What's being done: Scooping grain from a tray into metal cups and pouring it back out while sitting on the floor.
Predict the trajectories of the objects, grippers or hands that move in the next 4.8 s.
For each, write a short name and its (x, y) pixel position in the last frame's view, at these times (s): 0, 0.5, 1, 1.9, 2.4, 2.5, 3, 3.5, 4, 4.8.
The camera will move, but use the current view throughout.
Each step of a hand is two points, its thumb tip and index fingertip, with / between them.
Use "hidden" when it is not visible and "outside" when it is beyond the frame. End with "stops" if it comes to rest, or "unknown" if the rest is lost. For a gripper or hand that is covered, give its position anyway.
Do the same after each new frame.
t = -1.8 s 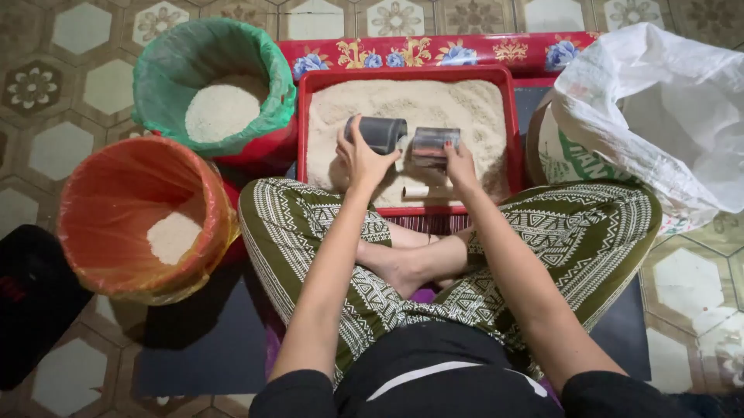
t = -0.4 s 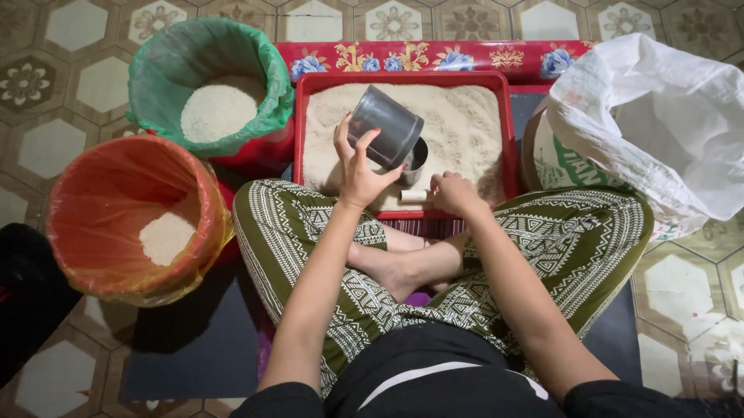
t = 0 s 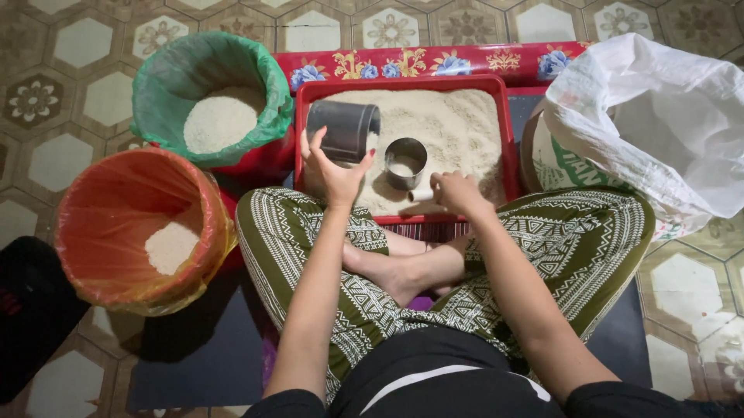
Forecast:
large metal cup: (344, 130) (344, 152) (341, 156) (342, 163) stops
small metal cup: (405, 163) (405, 163) (405, 163) (399, 165) (239, 193) (179, 209) (145, 235) (142, 236) (144, 228) (414, 167)
white plastic tube: (432, 196) (425, 149) (401, 159) (430, 208) stops
left hand: (374, 151)/(321, 126) (374, 171)/(344, 145) (378, 158)/(372, 149) (401, 187)/(387, 179) (226, 195)/(183, 188) (137, 228)/(152, 209) (105, 267)/(118, 232) (108, 264)/(123, 229) (102, 253)/(110, 236) (424, 185)/(408, 172)
right hand: (436, 200)/(432, 190) (426, 158)/(423, 142) (406, 166)/(399, 149) (432, 207)/(426, 200) (426, 210)/(424, 201) (426, 208)/(425, 200) (420, 217)/(430, 205) (428, 213)/(427, 200) (428, 206)/(423, 200) (433, 186)/(424, 156)

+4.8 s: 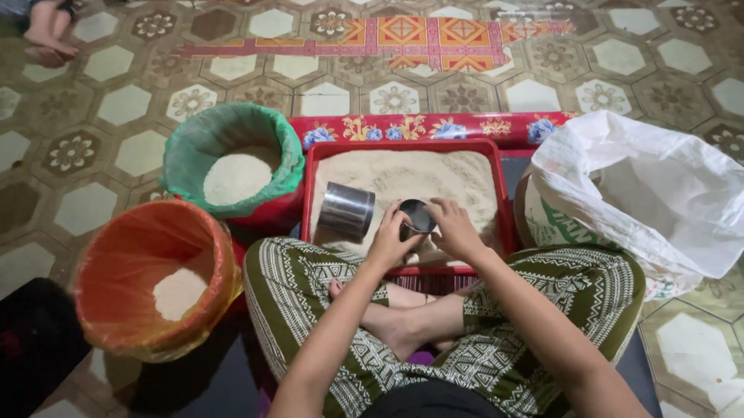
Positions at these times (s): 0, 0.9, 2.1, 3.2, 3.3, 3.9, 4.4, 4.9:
large metal cup: (346, 210) (354, 206) (371, 187) (345, 208) (349, 209) (354, 208) (347, 215) (347, 215)
small metal cup: (415, 219) (442, 205) (408, 221) (407, 223) (407, 223) (407, 223) (407, 224) (394, 213)
white plastic tube: (432, 257) (432, 257) (432, 257) (455, 214) (443, 204) (409, 206) (437, 254) (446, 254)
left hand: (425, 237)/(409, 224) (376, 232)/(348, 195) (395, 218)/(353, 189) (374, 223)/(343, 199) (377, 228)/(347, 200) (375, 216)/(369, 204) (406, 239)/(399, 223) (404, 226)/(386, 223)
right hand: (434, 236)/(425, 209) (437, 213)/(438, 213) (418, 235)/(415, 222) (459, 226)/(459, 216) (446, 217)/(448, 202) (420, 213)/(413, 200) (445, 262)/(441, 247) (441, 252)/(433, 246)

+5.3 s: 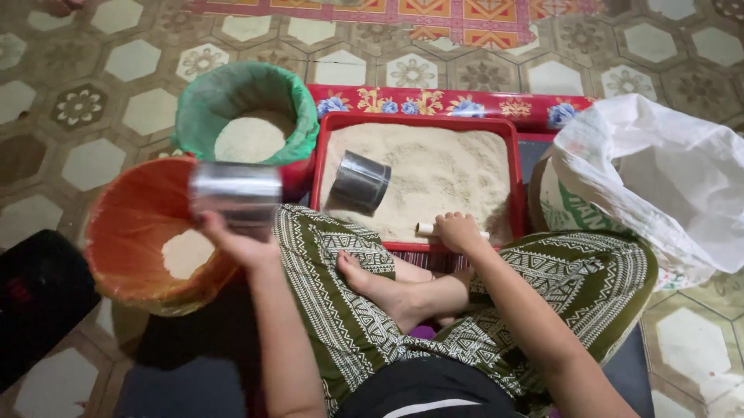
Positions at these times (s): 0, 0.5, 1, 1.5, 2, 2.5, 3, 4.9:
large metal cup: (362, 180) (362, 180) (362, 180) (362, 180) (362, 180) (362, 180) (367, 175) (401, 157)
small metal cup: (236, 199) (158, 230) (159, 231) (160, 229) (374, 175) (427, 196) (461, 191) (420, 195)
left hand: (193, 207)/(200, 191) (125, 261)/(144, 224) (127, 265)/(145, 233) (126, 262)/(135, 238) (389, 168)/(363, 166) (414, 203)/(412, 191) (393, 202)/(358, 162) (422, 189)/(397, 158)
right hand: (442, 231)/(440, 224) (434, 227)/(443, 228) (434, 230)/(442, 227) (432, 229)/(442, 229) (436, 224)/(438, 214) (430, 221)/(423, 209) (447, 201)/(452, 202) unknown

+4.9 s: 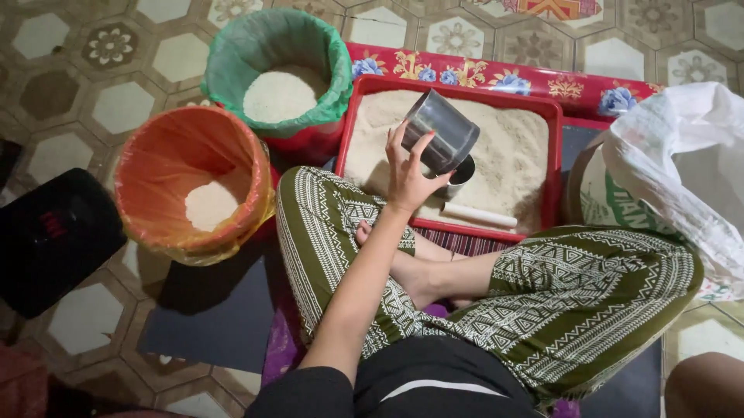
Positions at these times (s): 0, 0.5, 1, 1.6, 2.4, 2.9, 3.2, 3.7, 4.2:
large metal cup: (441, 131) (393, 131) (396, 153) stops
small metal cup: (457, 176) (457, 176) (457, 176) (451, 177) (453, 178) (451, 179) (450, 177) (347, 165) (208, 182)
white plastic tube: (479, 215) (479, 215) (479, 215) (473, 218) (485, 173) (458, 182) (491, 218) (486, 227) (486, 227)
left hand: (453, 169)/(432, 133) (420, 157)/(382, 125) (428, 166)/(414, 139) (448, 199)/(438, 185) (439, 180)/(435, 159) (440, 165)/(437, 159) (451, 201)/(443, 186) (375, 176)/(323, 159) (165, 199)/(185, 190)

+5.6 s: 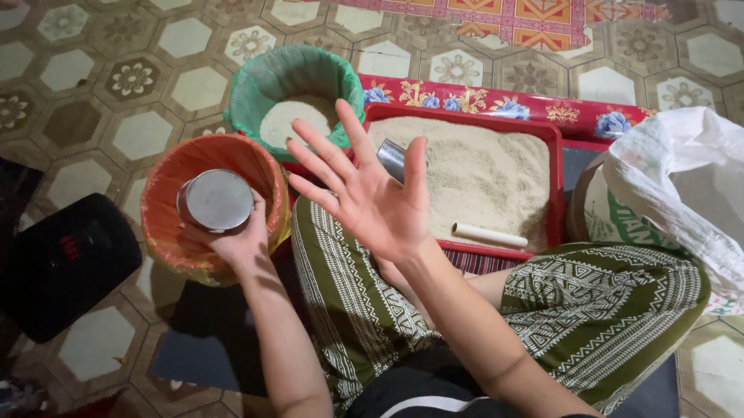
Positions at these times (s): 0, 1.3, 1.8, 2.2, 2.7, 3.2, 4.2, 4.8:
large metal cup: (392, 160) (392, 160) (392, 160) (413, 159) (417, 164) (427, 152) (465, 161) (438, 153)
small metal cup: (216, 201) (402, 170) (457, 189) (492, 177) (456, 183) (469, 184) (462, 192) (462, 192)
left hand: (179, 222)/(204, 193) (424, 191)/(378, 151) (449, 202)/(445, 175) (423, 188)/(390, 144) (430, 189)/(397, 142) (425, 162)/(379, 148) (458, 203)/(449, 161) (445, 185)/(421, 149)
right hand: (424, 139)/(339, 106) (439, 185)/(438, 130) (462, 212)/(462, 204) (479, 187)/(483, 192) (472, 179)/(472, 178) (458, 204)/(459, 202) (478, 230)/(477, 218) (480, 230)/(478, 216)

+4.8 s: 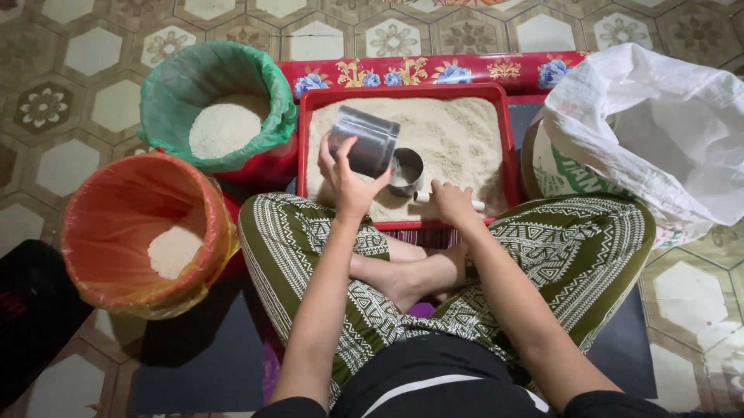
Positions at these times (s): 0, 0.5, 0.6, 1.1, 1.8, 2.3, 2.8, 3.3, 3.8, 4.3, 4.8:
large metal cup: (364, 142) (342, 160) (341, 159) (341, 162) (341, 162) (341, 162) (341, 162) (341, 162) (341, 162) (350, 158) (358, 161)
small metal cup: (405, 171) (405, 171) (405, 171) (397, 168) (362, 144) (141, 221) (137, 242) (269, 170) (424, 172) (410, 183) (443, 159)
white plastic tube: (449, 201) (409, 155) (414, 155) (444, 199) (457, 189) (458, 189) (461, 189) (461, 192) stops
left hand: (389, 168)/(356, 136) (373, 176)/(342, 149) (373, 174)/(342, 148) (409, 192)/(398, 171) (383, 171)/(356, 174) (113, 258)/(112, 235) (102, 278)/(122, 239) (227, 176)/(232, 173) (411, 189)/(401, 183) (373, 176)/(325, 141) (380, 180)/(351, 133)
right hand: (439, 205)/(435, 191) (410, 166)/(409, 154) (409, 159)/(406, 149) (431, 206)/(425, 195) (447, 205)/(441, 192) (447, 208)/(439, 189) (443, 205)/(441, 193) (444, 204)/(437, 191) (440, 187)/(433, 166) (413, 202)/(406, 199) (432, 169)/(435, 168)

